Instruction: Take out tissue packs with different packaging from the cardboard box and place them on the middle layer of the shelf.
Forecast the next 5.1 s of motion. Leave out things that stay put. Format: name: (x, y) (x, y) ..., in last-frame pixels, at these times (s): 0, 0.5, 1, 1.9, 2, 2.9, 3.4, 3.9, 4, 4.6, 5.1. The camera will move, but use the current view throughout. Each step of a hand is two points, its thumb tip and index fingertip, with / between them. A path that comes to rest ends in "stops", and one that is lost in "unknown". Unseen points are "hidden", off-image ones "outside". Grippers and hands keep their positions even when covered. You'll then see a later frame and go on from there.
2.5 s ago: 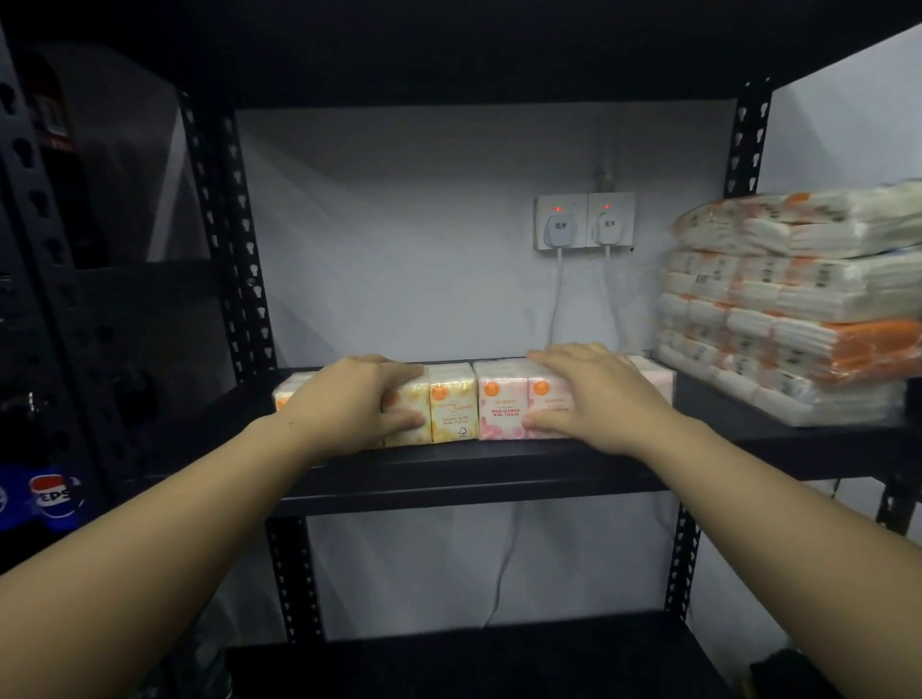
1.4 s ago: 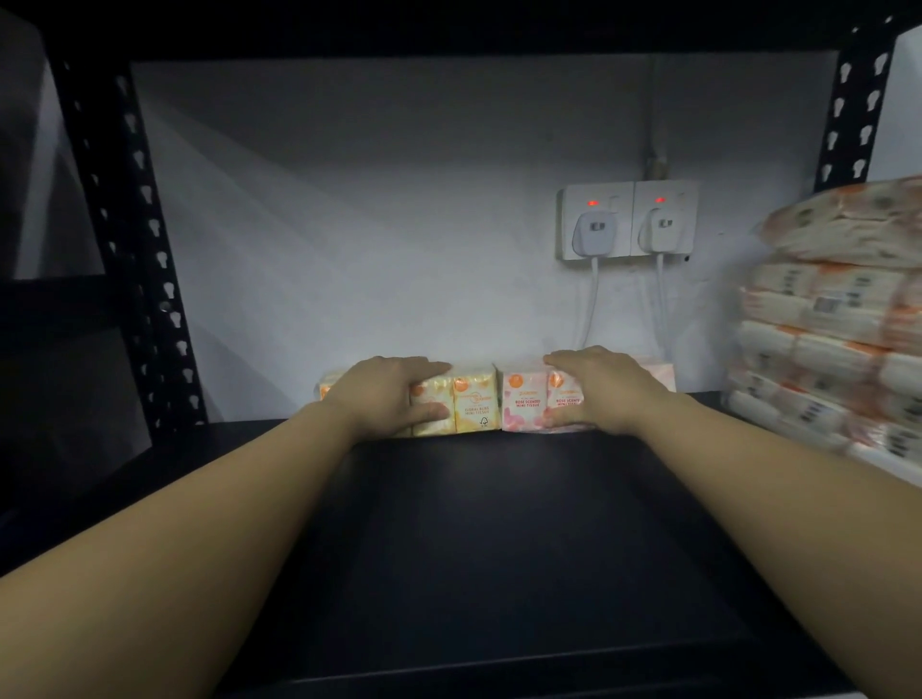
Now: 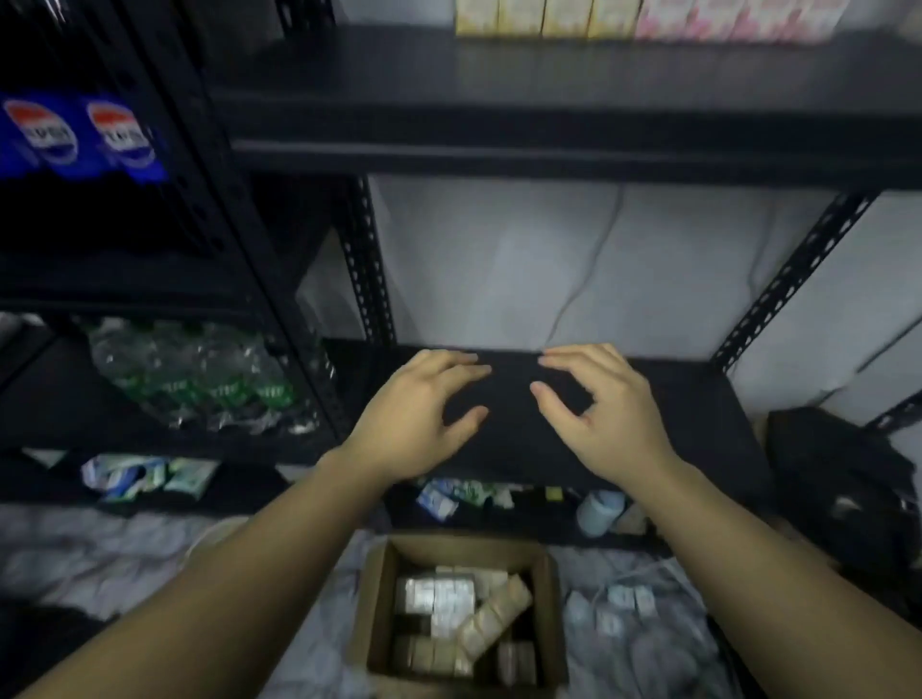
blue tissue pack: (438, 595) (438, 595) (438, 595) (444, 583) (440, 577) (437, 459) (476, 190) outside outside outside outside
yellow tissue pack: (493, 617) (493, 617) (488, 608) (480, 621) (480, 621) (540, 521) (683, 312) outside outside outside (831, 1)
left hand: (484, 411)/(485, 367) (443, 584)/(442, 557) (447, 612)/(445, 579) (449, 603)/(445, 562) (448, 601)/(443, 557) (462, 497)/(454, 423) (531, 265)/(537, 85) outside (540, 37)/outside (559, 16)/outside outside
right hand: (539, 385)/(543, 363) (513, 567)/(515, 554) (485, 609)/(496, 595) (477, 640)/(480, 598) (478, 637)/(483, 594) (532, 556)/(533, 493) (685, 382)/(672, 241) (890, 52)/outside (844, 70)/outside outside (765, 48)/outside

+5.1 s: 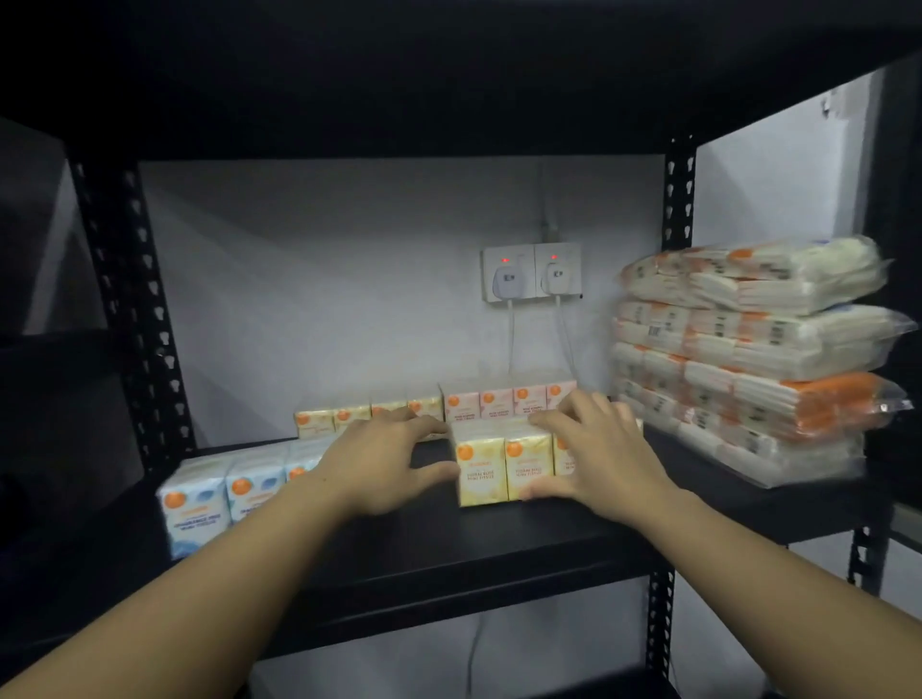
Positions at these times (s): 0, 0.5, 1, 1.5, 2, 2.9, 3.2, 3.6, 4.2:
blue tissue pack: (267, 487) (273, 488) (273, 488) (300, 484) (328, 470) (372, 441) stops
yellow tissue pack: (547, 458) (541, 429) (534, 424) stops
left hand: (461, 462)/(450, 421) (460, 464)/(445, 442) (451, 467)/(447, 431) (263, 512)/(253, 447) (346, 494)/(327, 426) (390, 450)/(379, 399) (389, 456)/(372, 397) (372, 520)/(354, 451) outside
right hand: (520, 489)/(528, 412) (522, 439)/(522, 390) (501, 430)/(507, 385) (370, 476)/(369, 414) (430, 451)/(441, 393) (480, 425)/(484, 390) (451, 421)/(457, 385) (414, 493)/(433, 439) outside

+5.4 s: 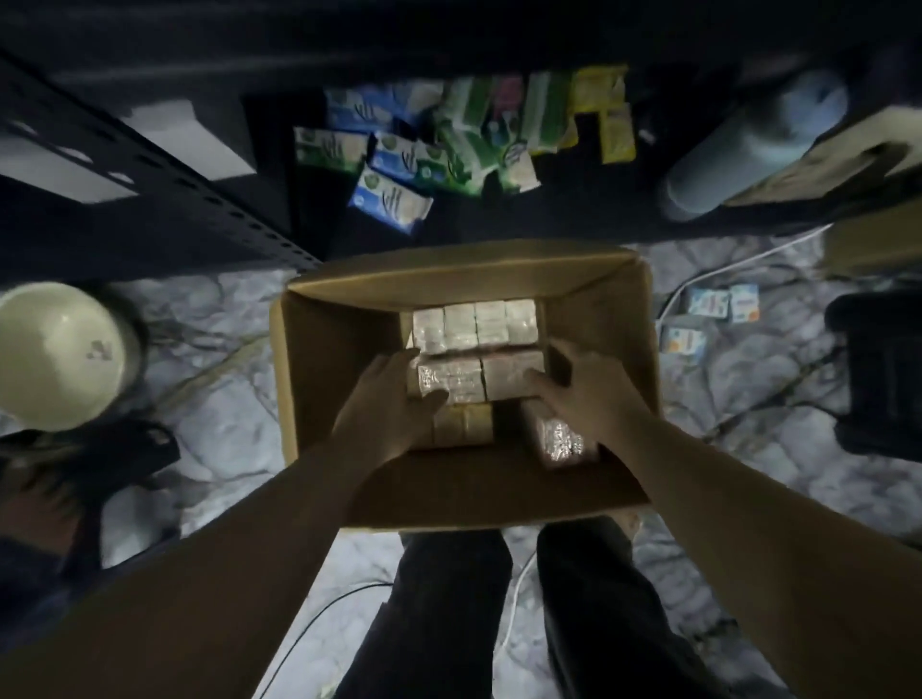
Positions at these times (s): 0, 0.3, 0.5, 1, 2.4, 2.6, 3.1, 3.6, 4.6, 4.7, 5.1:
pink tissue pack: (562, 435) (562, 435) (549, 444) (537, 435) (409, 393) (408, 396) (401, 416) hidden hidden hidden hidden
pink tissue pack: (481, 378) (481, 378) (481, 378) (509, 372) (510, 377) (503, 377) (562, 371) hidden hidden hidden hidden
left hand: (443, 395)/(418, 353) (461, 403)/(439, 367) (467, 415)/(442, 392) (485, 383)/(480, 378) (418, 373)/(407, 377) (419, 380)/(407, 384) (418, 385)/(403, 384) unknown
right hand: (522, 370)/(542, 334) (505, 386)/(529, 363) (511, 414)/(529, 397) (524, 439)/(542, 404) (514, 396)/(504, 357) (504, 405)/(509, 367) (559, 394)/(595, 328) unknown

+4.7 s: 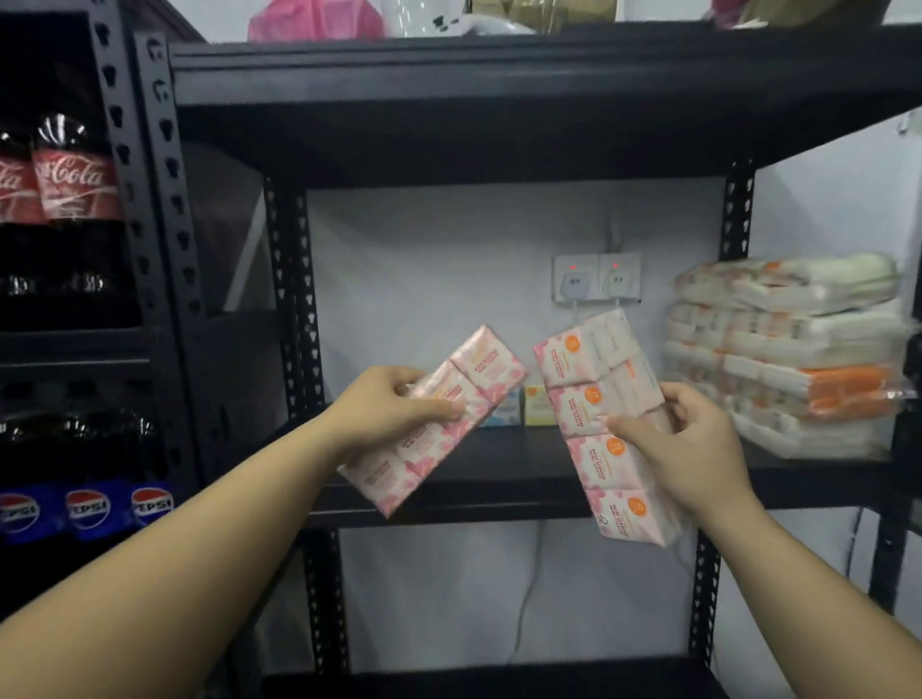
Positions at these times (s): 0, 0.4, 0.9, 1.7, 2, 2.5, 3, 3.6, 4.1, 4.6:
pink tissue pack: (434, 419) (445, 427) (433, 435) (433, 435) (433, 435) (438, 432) (440, 432) (436, 434) (442, 424) (452, 390)
pink tissue pack: (609, 427) (619, 443) (598, 452) (638, 419) (627, 428) (614, 421) (611, 413) stops
left hand: (464, 409)/(450, 406) (474, 430)/(455, 391) (500, 388)/(497, 341) (590, 401)/(578, 376) (571, 418)/(557, 392) (517, 432)/(496, 396) (497, 413)/(475, 386) (380, 453)/(372, 398) (425, 478)/(413, 392) (435, 418)/(434, 363)
right hand: (610, 423)/(629, 399) (610, 436)/(631, 411) (584, 441)/(593, 415) (643, 412)/(627, 377) (634, 420)/(611, 394) (590, 434)/(574, 387) (556, 409)/(552, 381) (477, 429)/(495, 395) (458, 424)/(482, 380) (448, 403)/(441, 367)

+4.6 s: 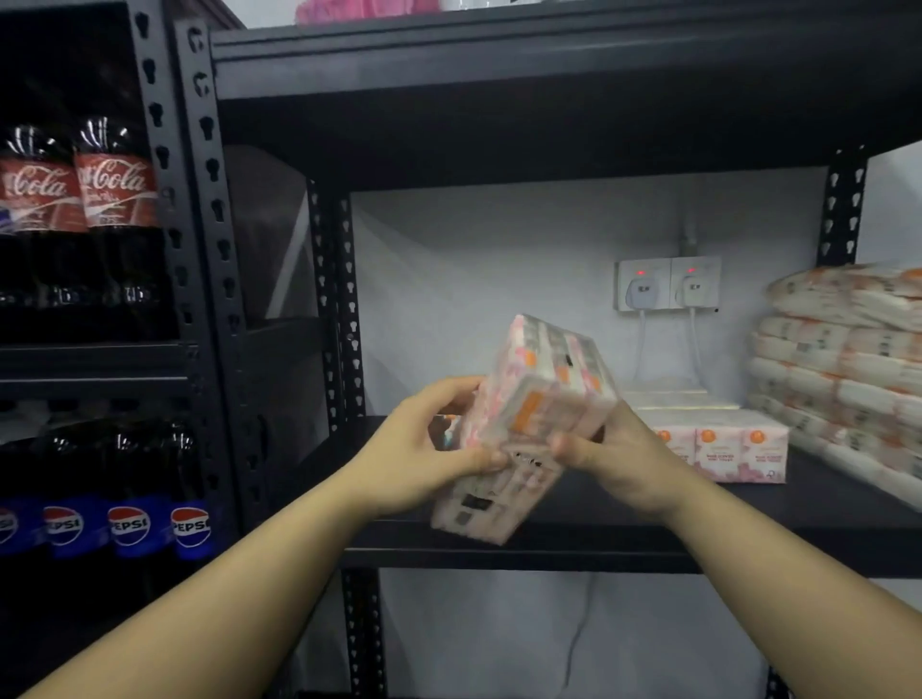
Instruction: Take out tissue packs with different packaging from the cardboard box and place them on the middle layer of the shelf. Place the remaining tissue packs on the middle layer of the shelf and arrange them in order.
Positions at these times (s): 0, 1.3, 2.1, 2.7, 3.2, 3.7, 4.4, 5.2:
pink tissue pack: (523, 428) (526, 470) (505, 461) (519, 443) (519, 443) (519, 443) hidden hidden
left hand: (500, 459)/(498, 391) (447, 479)/(450, 428) (509, 468)/(505, 414) (524, 454)/(517, 406) (544, 509)/(524, 433) outside/(513, 689) outside outside
right hand: (522, 447)/(510, 399) (537, 488)/(531, 425) (618, 422)/(623, 404) (638, 443)/(632, 411) (629, 479)/(632, 425) outside outside outside

